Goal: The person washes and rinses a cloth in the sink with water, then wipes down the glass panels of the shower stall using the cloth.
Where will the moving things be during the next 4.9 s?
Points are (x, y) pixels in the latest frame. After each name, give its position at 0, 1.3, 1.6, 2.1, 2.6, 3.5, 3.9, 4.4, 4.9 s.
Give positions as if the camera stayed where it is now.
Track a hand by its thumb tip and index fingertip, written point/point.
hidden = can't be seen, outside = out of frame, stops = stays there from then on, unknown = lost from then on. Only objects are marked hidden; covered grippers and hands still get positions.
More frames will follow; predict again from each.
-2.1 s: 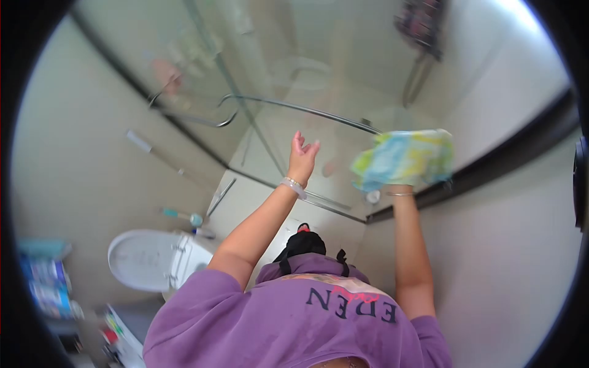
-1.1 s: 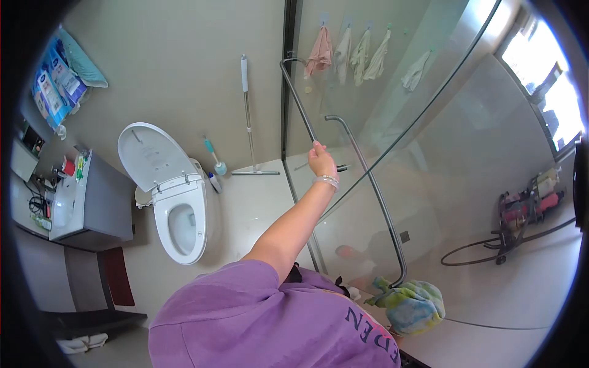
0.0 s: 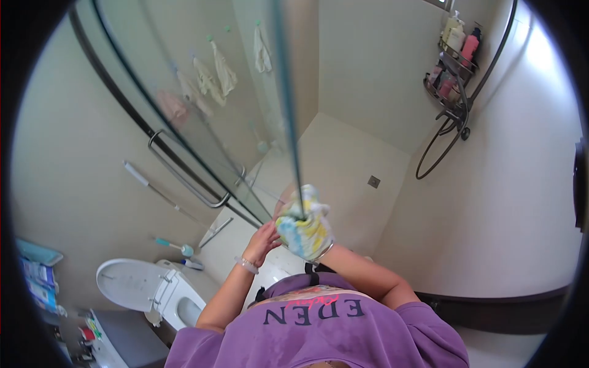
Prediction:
green, yellow and blue cloth: (304, 225) (339, 123) (317, 148) (271, 141) (284, 136) (180, 146) hidden hidden hidden
sliding glass shower door with metal bar handle: (235, 138) (195, 168) (195, 168) (195, 168) (195, 168) (151, 178) (137, 184) (139, 218) (191, 301)
left hand: (272, 224)/(278, 222) (337, 156)/(332, 155) (294, 148)/(295, 148) (272, 135)/(269, 139) (283, 142)/(286, 153) (232, 161)/(241, 178) (236, 161)/(247, 179) (264, 173)/(273, 192) (303, 199)/(322, 219)
right hand: (279, 232)/(280, 218) (339, 101)/(338, 104) (328, 144)/(327, 152) (276, 132)/(271, 145) (285, 115)/(282, 120) (212, 146)/(205, 150) unknown

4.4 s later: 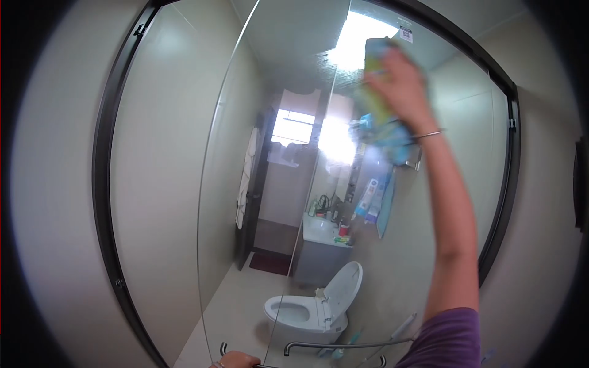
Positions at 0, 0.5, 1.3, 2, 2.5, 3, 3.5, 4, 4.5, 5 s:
green, yellow and blue cloth: (387, 97) (407, 38) (244, 9) (132, 232) (263, 151) (402, 77) (344, 297) (385, 163) (485, 174) (408, 69)
sliding glass shower door with metal bar handle: (318, 285) (250, 267) (188, 272) (180, 290) (190, 291) (204, 287) (206, 279) stops
left hand: outside (222, 361)/(204, 356) (167, 336)/(154, 329) (151, 326)/(144, 317) (152, 327)/(145, 318) (150, 328)/(144, 320) (149, 328)/(144, 318) (153, 331)/(147, 320) (212, 343)/(204, 348) (209, 345)/(199, 345)
right hand: (369, 76)/(380, 58) (376, 8)/(393, 11) (217, 5)/outside (124, 239)/(112, 226) (226, 155)/(228, 130) (381, 55)/(378, 41) (330, 307)/(324, 288) (357, 161)/(368, 127) (482, 152)/(493, 143) (398, 39)/(405, 30)

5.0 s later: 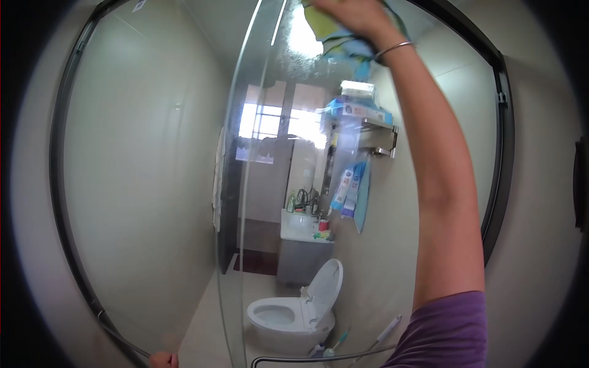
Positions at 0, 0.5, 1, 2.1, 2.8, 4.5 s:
green, yellow and blue cloth: (348, 32) (454, 71) (475, 154) (398, 319) (377, 353) (182, 361)
right hand: outside (449, 53)/(452, 43) (475, 107)/(485, 99) (383, 316)/(401, 308) (367, 343)/(387, 341) (182, 361)/(177, 349)

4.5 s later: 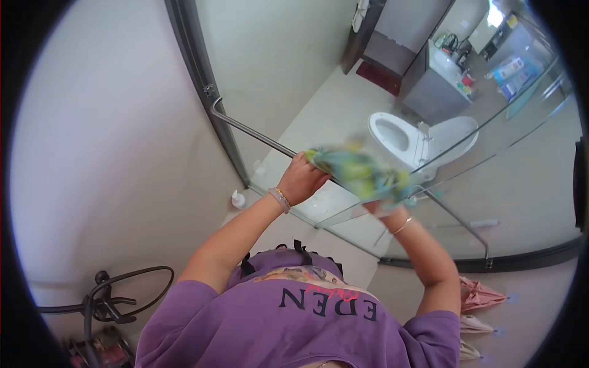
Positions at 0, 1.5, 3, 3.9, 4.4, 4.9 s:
green, yellow and blue cloth: (361, 172) (237, 104) (527, 167) (458, 176) (388, 212) (365, 218)
left hand: (329, 176)/(329, 169) (237, 273)/(236, 272) (356, 184)/(343, 185) (348, 189)/(350, 179) (339, 183)/(350, 175) (350, 191)/(351, 178)
right hand: (361, 172)/(360, 152) (235, 106)/(223, 97) (524, 121)/(553, 121) (445, 161)/(457, 153) (368, 204)/(379, 198) (354, 216)/(367, 212)

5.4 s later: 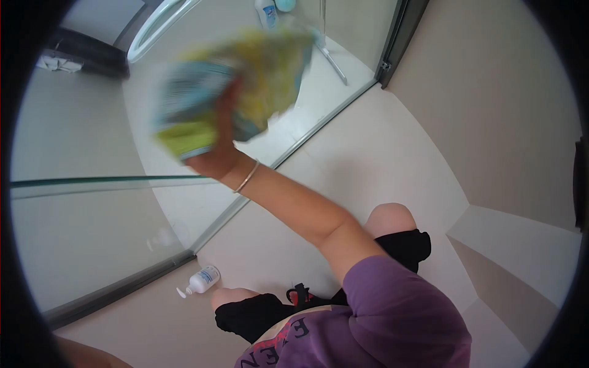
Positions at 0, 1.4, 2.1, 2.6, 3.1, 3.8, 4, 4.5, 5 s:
green, yellow and blue cloth: (230, 90) (377, 38) (250, 75) (137, 150) (181, 208) (225, 194) (174, 208) (216, 205) (139, 249)
right hand: (181, 129)/(185, 99) (354, 22)/(370, 16) unknown

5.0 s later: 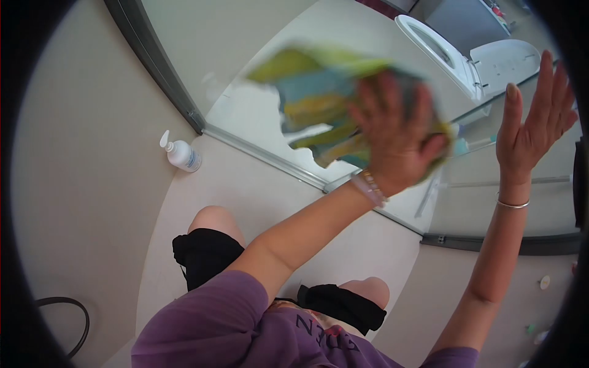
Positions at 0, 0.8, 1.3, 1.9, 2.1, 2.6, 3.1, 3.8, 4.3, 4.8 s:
green, yellow and blue cloth: (341, 106) (405, 71) (246, 113) hidden outside hidden hidden hidden hidden hidden
left hand: (426, 142)/(414, 93) (472, 127)/(502, 74) (280, 92)/(235, 84) unknown

